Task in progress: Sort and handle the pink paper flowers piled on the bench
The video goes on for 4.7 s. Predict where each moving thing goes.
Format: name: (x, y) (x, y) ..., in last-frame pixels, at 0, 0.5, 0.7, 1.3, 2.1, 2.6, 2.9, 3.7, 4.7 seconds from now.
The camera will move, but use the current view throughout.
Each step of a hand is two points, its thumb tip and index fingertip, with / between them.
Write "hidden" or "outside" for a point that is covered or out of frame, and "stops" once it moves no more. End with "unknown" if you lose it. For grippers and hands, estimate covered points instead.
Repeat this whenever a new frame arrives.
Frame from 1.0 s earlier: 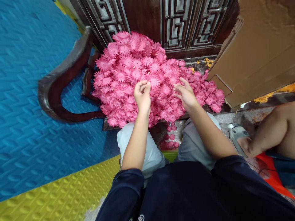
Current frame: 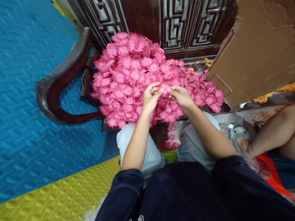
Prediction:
pink paper flower: (165, 90) (165, 90) (166, 88) (165, 90) (174, 83) (154, 50) hidden hidden hidden
left hand: (164, 89)/(160, 84) (163, 88)/(160, 84) (165, 90)/(162, 86) (163, 89)/(164, 91) (130, 82)/(132, 82) (127, 82)/(130, 83) (131, 82)/(133, 83) (136, 90)/(130, 85) (162, 95)/(160, 91)
right hand: (165, 88)/(168, 91) (165, 87)/(168, 95) (165, 87)/(168, 93) (166, 88)/(166, 90) (177, 82)/(177, 83) (152, 53)/(152, 44) (137, 83)/(143, 85) (204, 93)/(203, 92) (212, 107)/(211, 103)

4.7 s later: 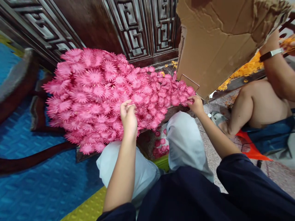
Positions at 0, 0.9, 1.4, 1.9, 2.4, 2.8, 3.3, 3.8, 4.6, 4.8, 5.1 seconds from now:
pink paper flower: (190, 100) (186, 91) (138, 100) (138, 100) (141, 103) (142, 103) (173, 83) hidden hidden hidden hidden
pink paper flower stack: hidden hidden hidden hidden hidden hidden hidden hidden (177, 99) (178, 96) (169, 92)
left hand: (133, 105)/(131, 102) (142, 103)/(142, 102) (137, 100)/(136, 105) (136, 99)/(136, 106) (138, 103)/(135, 106) (144, 103)/(142, 102) (140, 103)/(139, 100) (148, 105)/(147, 102) (149, 106)/(149, 103) stops
right hand: (188, 103)/(187, 99) (186, 93)/(190, 93) (140, 100)/(144, 100) (142, 104)/(145, 104) (142, 103)/(144, 105) (143, 105)/(144, 106) (175, 86)/(176, 86) unknown

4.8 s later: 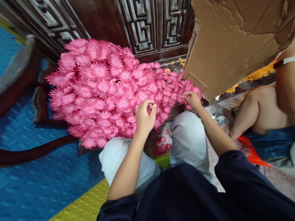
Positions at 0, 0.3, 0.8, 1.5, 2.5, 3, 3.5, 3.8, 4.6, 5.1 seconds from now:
pink paper flower stack: (183, 96) (175, 93) (136, 95) (140, 97) (143, 96) (142, 95) (138, 96) (145, 92) (137, 107) (138, 108)
pink paper flower: hidden hidden hidden hidden hidden hidden hidden (127, 97) (133, 98) (125, 97)
left hand: (154, 105)/(155, 103) (155, 105)/(156, 104) (137, 97)/(132, 95) (140, 100)/(137, 99) (123, 97)/(125, 103) (141, 99)/(138, 101) (136, 98)/(135, 102) (124, 97)/(127, 104) (132, 100)/(132, 101) (122, 99)/(124, 108)
right hand: (182, 97)/(183, 96) (175, 94)/(177, 95) (135, 99)/(139, 98) (143, 97)/(146, 96) (145, 94)/(151, 93) (144, 99)/(149, 94) (142, 99)/(147, 96) (145, 91)/(150, 92) (140, 108)/(142, 108) (142, 110)/(144, 109)

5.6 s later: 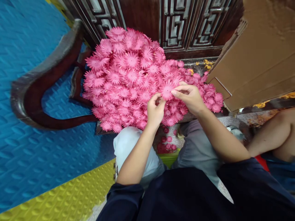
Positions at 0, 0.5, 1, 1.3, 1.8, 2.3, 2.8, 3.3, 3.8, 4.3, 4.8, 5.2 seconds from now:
pink paper flower stack: (168, 91) (168, 91) (169, 93) (170, 93) (170, 85) (171, 87) (175, 89) (172, 89) (213, 78) (217, 88) hidden hidden
left hand: (167, 96)/(165, 97) (168, 95)/(162, 96) (136, 62)/(122, 55) (171, 87)/(168, 89) (166, 80)/(163, 85) (167, 83)/(165, 88) (172, 89)/(171, 88) (166, 88)/(165, 86) (124, 73)/(107, 60) (138, 79)/(137, 72) (140, 81)/(139, 74) (141, 81)/(141, 74)
right hand: (170, 93)/(171, 94) (169, 93)/(170, 93) (170, 92)/(171, 93) (167, 96)/(168, 97) (172, 92)/(175, 92) (171, 98)/(171, 91) (173, 96)/(174, 92) (173, 97)/(175, 94) (218, 76)/(222, 70) (219, 86)/(219, 83) (221, 96)/(217, 95) (221, 100)/(218, 97)

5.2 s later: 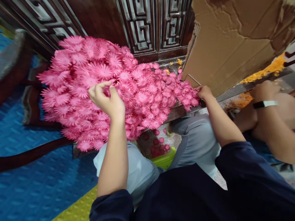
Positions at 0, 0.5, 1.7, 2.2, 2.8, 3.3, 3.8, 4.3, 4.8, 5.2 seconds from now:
pink paper flower stack: hidden (194, 92) (140, 91) (138, 95) (143, 95) (143, 90) (145, 92) stops
left hand: (111, 91)/(110, 83) (111, 91)/(111, 84) (138, 98)/(135, 96) (137, 101)/(139, 99) (143, 100)/(133, 106) (137, 86)/(132, 85) (145, 94)/(144, 95) (144, 93)/(143, 96) (140, 93)/(142, 94) (139, 92)/(141, 94)
right hand: (197, 95)/(195, 91) (196, 97)/(194, 94) (144, 91)/(148, 89) (141, 98)/(142, 97) (147, 92)/(149, 96) (145, 91)/(146, 92) (146, 93)/(146, 93) (146, 93)/(145, 93) (146, 91)/(146, 95) (147, 92)/(148, 93)

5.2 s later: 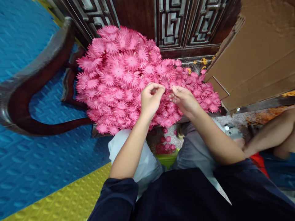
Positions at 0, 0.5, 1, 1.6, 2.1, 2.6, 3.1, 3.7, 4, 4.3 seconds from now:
pink paper flower stack: (168, 88) (168, 87) (167, 88) (167, 85) (169, 88) (167, 88) (176, 82) (171, 88) (168, 86) (172, 83)
left hand: (162, 88)/(164, 90) (165, 90)/(165, 92) (163, 89)/(165, 91) (165, 88)/(166, 91) (168, 88)/(167, 92) (164, 86)/(164, 91) (132, 78)/(136, 80) (171, 90)/(167, 91) (166, 90)/(167, 92) (129, 74)/(132, 77)
right hand: (171, 88)/(171, 90) (168, 89)/(169, 89) (166, 91)/(167, 90) (170, 87)/(169, 90) (170, 87)/(170, 89) (169, 88)/(170, 89) (179, 83)/(177, 88) (170, 89)/(171, 90) (169, 90)/(170, 90) (174, 86)/(173, 88)

